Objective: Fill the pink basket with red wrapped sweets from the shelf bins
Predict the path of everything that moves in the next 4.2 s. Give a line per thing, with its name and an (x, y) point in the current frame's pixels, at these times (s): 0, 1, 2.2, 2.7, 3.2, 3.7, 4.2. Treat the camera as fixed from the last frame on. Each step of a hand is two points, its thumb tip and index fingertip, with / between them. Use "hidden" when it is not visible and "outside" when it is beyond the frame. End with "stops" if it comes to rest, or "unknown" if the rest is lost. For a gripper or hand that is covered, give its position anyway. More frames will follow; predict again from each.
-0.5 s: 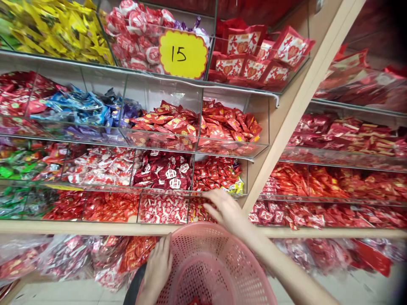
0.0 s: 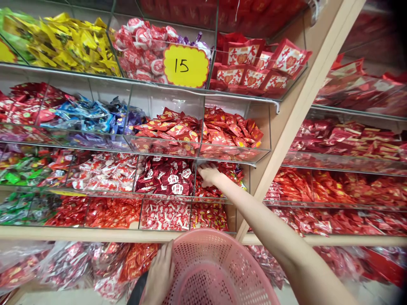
pink plastic basket: (210, 275) (208, 272) (209, 272) (210, 275) (210, 277) (211, 290) (210, 300)
handful of red wrapped sweets: hidden hidden hidden hidden (209, 177) (214, 261) (209, 291)
right hand: (204, 187)/(195, 169) (202, 183)/(195, 168) (200, 173)/(197, 160) (202, 166)/(196, 155) (207, 177)/(203, 170) (208, 255)/(205, 246) (206, 276)/(199, 275)

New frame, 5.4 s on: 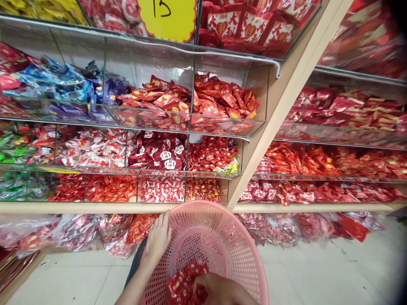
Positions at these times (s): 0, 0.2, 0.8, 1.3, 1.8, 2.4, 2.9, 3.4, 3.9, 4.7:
right hand: outside/(198, 304) (203, 284)/(198, 278) outside (200, 262)/(198, 257) (200, 241)/(198, 246) (200, 260)/(197, 250) outside/(194, 295) outside/(195, 303) (196, 285)/(197, 270) (203, 240)/(207, 241)

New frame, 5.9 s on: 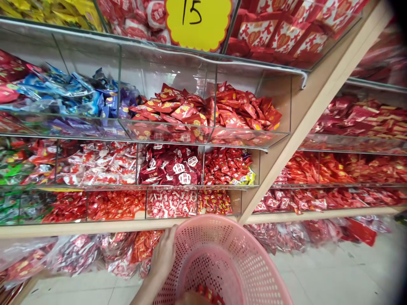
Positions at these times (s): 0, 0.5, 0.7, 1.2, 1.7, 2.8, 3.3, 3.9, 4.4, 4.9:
pink plastic basket: (216, 266) (215, 264) (214, 274) (211, 276) (201, 266) hidden (206, 250) stops
left hand: (171, 240)/(177, 226) (169, 242)/(174, 227) (166, 248)/(171, 231) (163, 256)/(168, 238) (147, 259)/(152, 243) unknown

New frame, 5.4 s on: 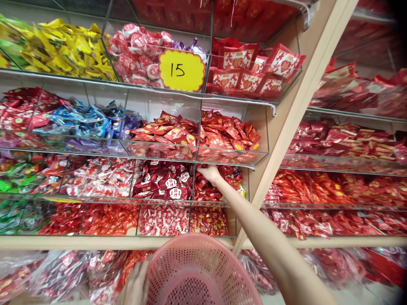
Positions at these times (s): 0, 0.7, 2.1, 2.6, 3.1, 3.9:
pink plastic basket: (199, 277) (200, 279) outside stops
handful of red wrapped sweets: hidden (208, 175) outside outside outside outside
left hand: (142, 275)/(148, 259) (143, 275)/(149, 259) outside unknown
right hand: (198, 168)/(198, 164) (207, 164)/(208, 164) outside unknown

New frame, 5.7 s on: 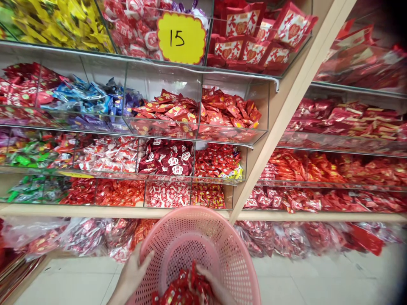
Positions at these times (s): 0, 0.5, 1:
right hand: (197, 265)/(193, 273) outside unknown

